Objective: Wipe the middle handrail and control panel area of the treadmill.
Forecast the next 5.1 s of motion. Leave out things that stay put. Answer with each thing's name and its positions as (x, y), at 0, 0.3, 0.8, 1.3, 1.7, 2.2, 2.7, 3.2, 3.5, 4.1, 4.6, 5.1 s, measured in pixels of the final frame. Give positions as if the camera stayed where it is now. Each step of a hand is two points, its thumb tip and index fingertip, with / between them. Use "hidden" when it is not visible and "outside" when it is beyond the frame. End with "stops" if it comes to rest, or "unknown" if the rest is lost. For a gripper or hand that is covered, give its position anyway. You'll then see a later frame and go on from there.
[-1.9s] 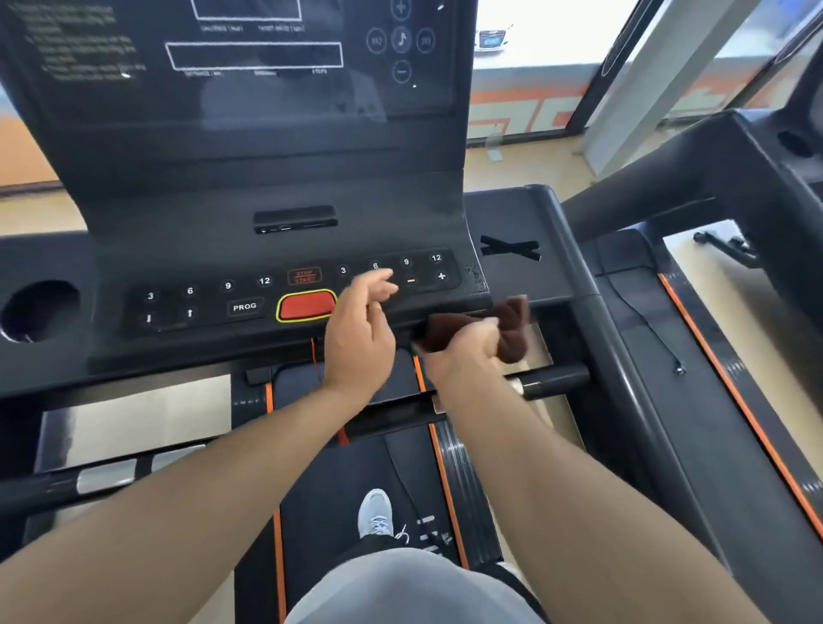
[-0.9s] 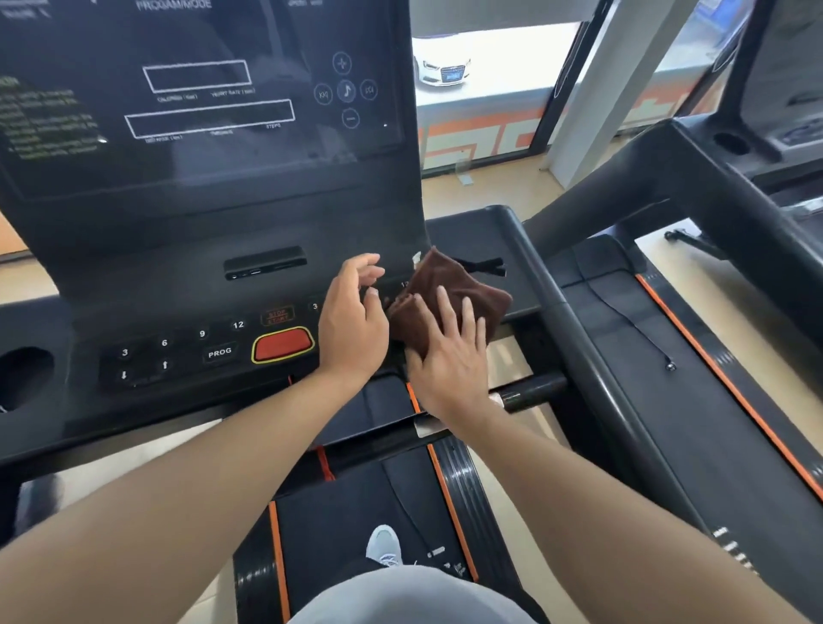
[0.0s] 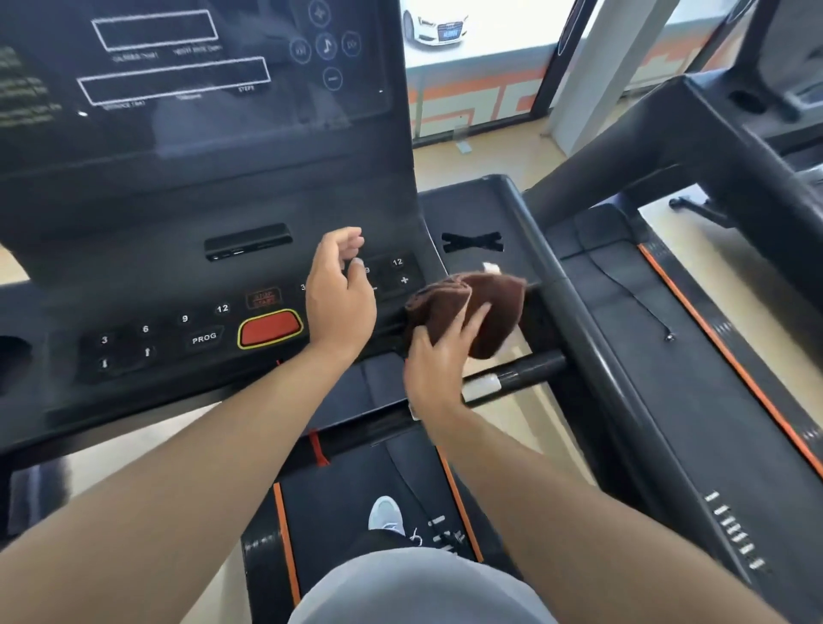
brown cleaning cloth: (468, 309) (394, 335) (764, 345) (615, 434) (631, 450) outside outside (642, 495) (688, 576) outside outside outside
left hand: (350, 267)/(359, 236) (353, 239)/(360, 214) (566, 312)/(581, 298) (537, 457)/(546, 453) (597, 491)/(601, 469) outside outside outside outside outside outside outside
right hand: (418, 328)/(465, 291) (398, 299)/(372, 307) (768, 336)/(715, 325) (584, 453)/(661, 401) (613, 497)/(652, 402) outside outside/(776, 590) (642, 541)/(639, 466) (677, 598)/(739, 525) outside outside outside

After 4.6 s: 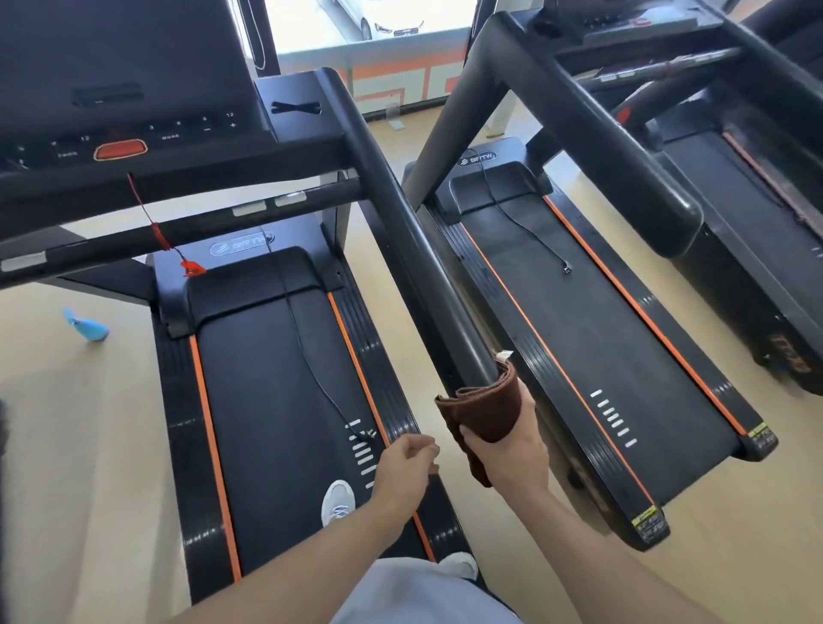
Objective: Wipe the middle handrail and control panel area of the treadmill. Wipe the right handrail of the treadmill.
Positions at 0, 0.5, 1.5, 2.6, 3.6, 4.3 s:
brown cleaning cloth: (484, 410) (487, 454) (624, 489) (675, 329) (663, 116) outside
left hand: (432, 444)/(435, 439) (469, 445)/(454, 429) (617, 480)/(605, 469) (716, 293)/(719, 306) (631, 106)/(628, 104) (610, 31)/(608, 44)
right hand: (462, 431)/(512, 377) (468, 452)/(493, 426) (662, 498)/(649, 486) (699, 337)/(662, 329) (682, 87)/(682, 83) outside

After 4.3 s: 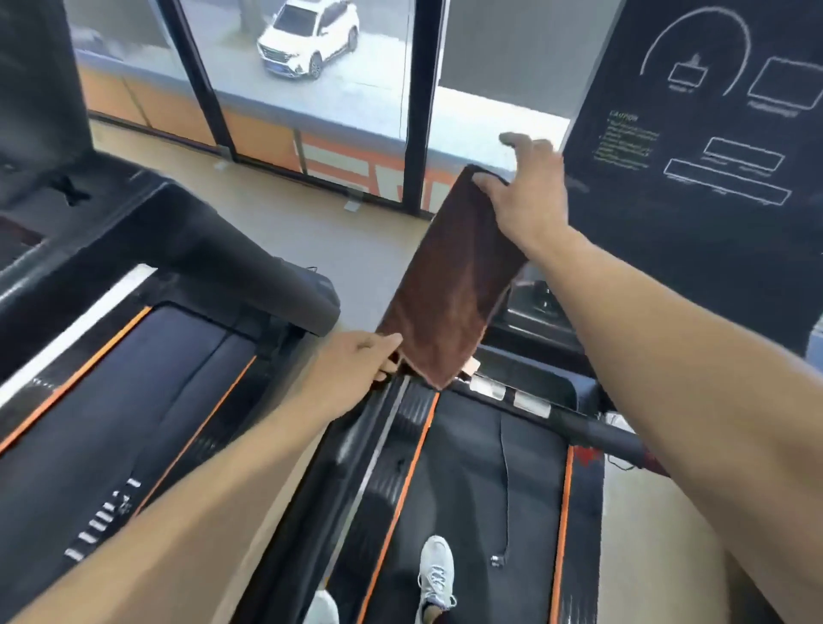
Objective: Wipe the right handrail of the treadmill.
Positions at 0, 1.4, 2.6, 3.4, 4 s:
brown cleaning cloth: (453, 277) (451, 238) (474, 268) (448, 269) (422, 308)
left hand: (396, 332)/(397, 347) (476, 256)/(434, 211) (502, 357)/(452, 284) (443, 331)/(447, 309) (413, 300)/(392, 298)
right hand: (480, 174)/(498, 148) (458, 208)/(461, 222) (456, 285)/(467, 270) (459, 279)/(435, 270) (434, 337)/(430, 293)

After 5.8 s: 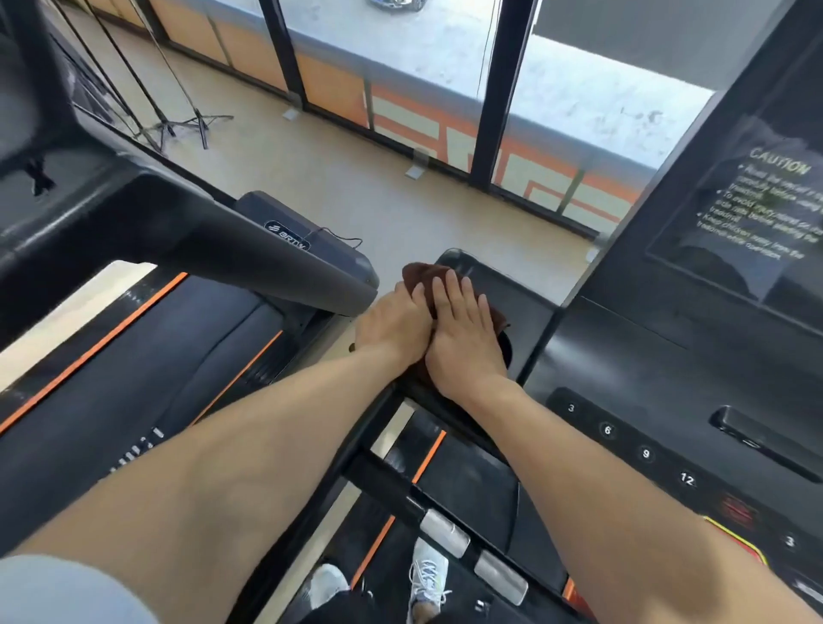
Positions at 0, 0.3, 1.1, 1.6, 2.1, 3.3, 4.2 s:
brown cleaning cloth: (431, 302) (425, 310) (213, 581) (287, 493) (267, 532) outside (319, 466)
left hand: (417, 280)/(409, 296) (415, 294)/(399, 303) (191, 581)/(230, 549) (269, 485)/(296, 472) (235, 529)/(269, 502) outside (294, 461)/(296, 439)
right hand: (435, 326)/(442, 273) (431, 338)/(440, 287) (190, 601)/(243, 541) (282, 509)/(321, 469) (248, 534)/(322, 507) outside (308, 471)/(338, 464)

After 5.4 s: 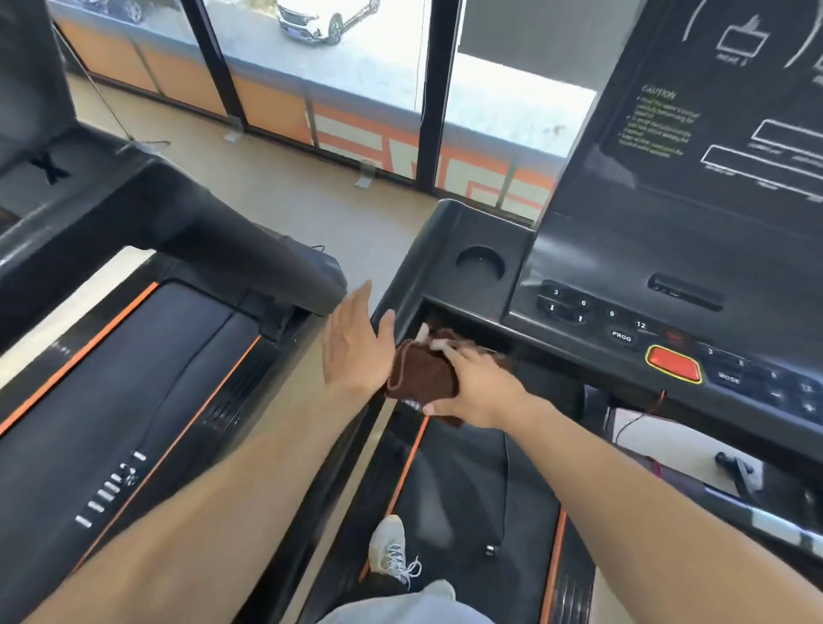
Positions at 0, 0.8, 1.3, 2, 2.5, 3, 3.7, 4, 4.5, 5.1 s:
brown cleaning cloth: (427, 372) (405, 378) (466, 411) (430, 384) (550, 436) (419, 380) (557, 439) (566, 428) (596, 465) outside
left hand: (387, 308)/(361, 277) (400, 302)/(380, 310) (399, 301)/(376, 305) (411, 310)/(385, 275) (435, 330)/(421, 296) (417, 320)/(421, 295) (437, 330)/(421, 297) (438, 341)/(425, 318) (574, 433)/(563, 491) outside
right hand: (423, 411)/(441, 345) (419, 383)/(424, 363) (471, 442)/(474, 389) (431, 394)/(441, 364) (541, 449)/(556, 419) (412, 395)/(414, 366) (566, 461)/(564, 409) (580, 482)/(572, 416) (603, 522)/(589, 487) outside

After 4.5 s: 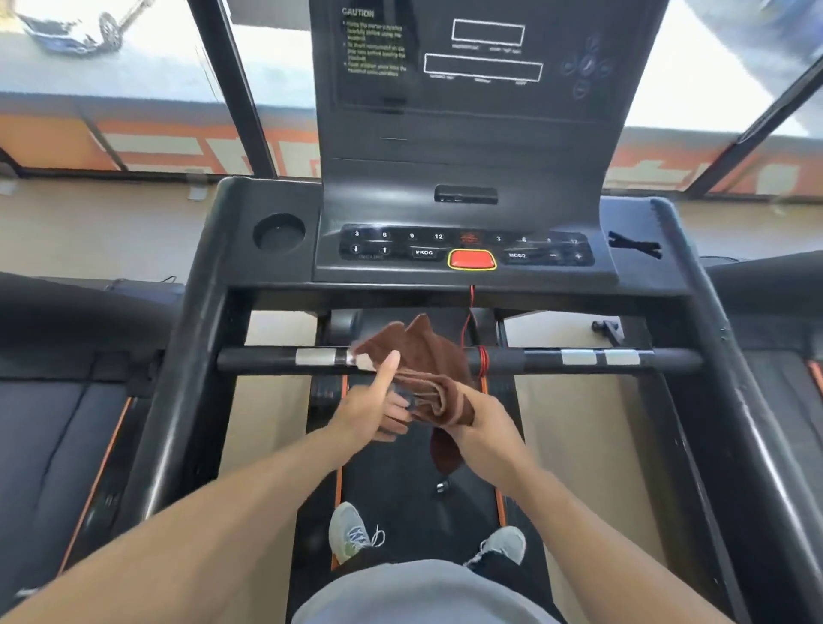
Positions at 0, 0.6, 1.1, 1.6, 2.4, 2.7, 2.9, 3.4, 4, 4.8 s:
brown cleaning cloth: (426, 373) (631, 347) (511, 366) (497, 366) (495, 356) (543, 325) (549, 350) (514, 372) (582, 369) (618, 364)
left hand: (397, 353)/(412, 408) (641, 303)/(633, 313) (436, 341)/(423, 347) (437, 344)/(428, 356) (437, 344)/(425, 357) (437, 344)/(425, 355) (449, 345)/(430, 359) (496, 360)/(482, 344) (473, 347)/(479, 345) (472, 342)/(473, 339)
right hand: (445, 417)/(422, 394) (639, 411)/(644, 353) (514, 385)/(506, 335) (509, 366)/(489, 351) (489, 353)/(476, 341) (547, 310)/(546, 296) (529, 371)/(526, 326) (505, 385)/(503, 357) (563, 385)/(567, 357) (613, 378)/(613, 350)

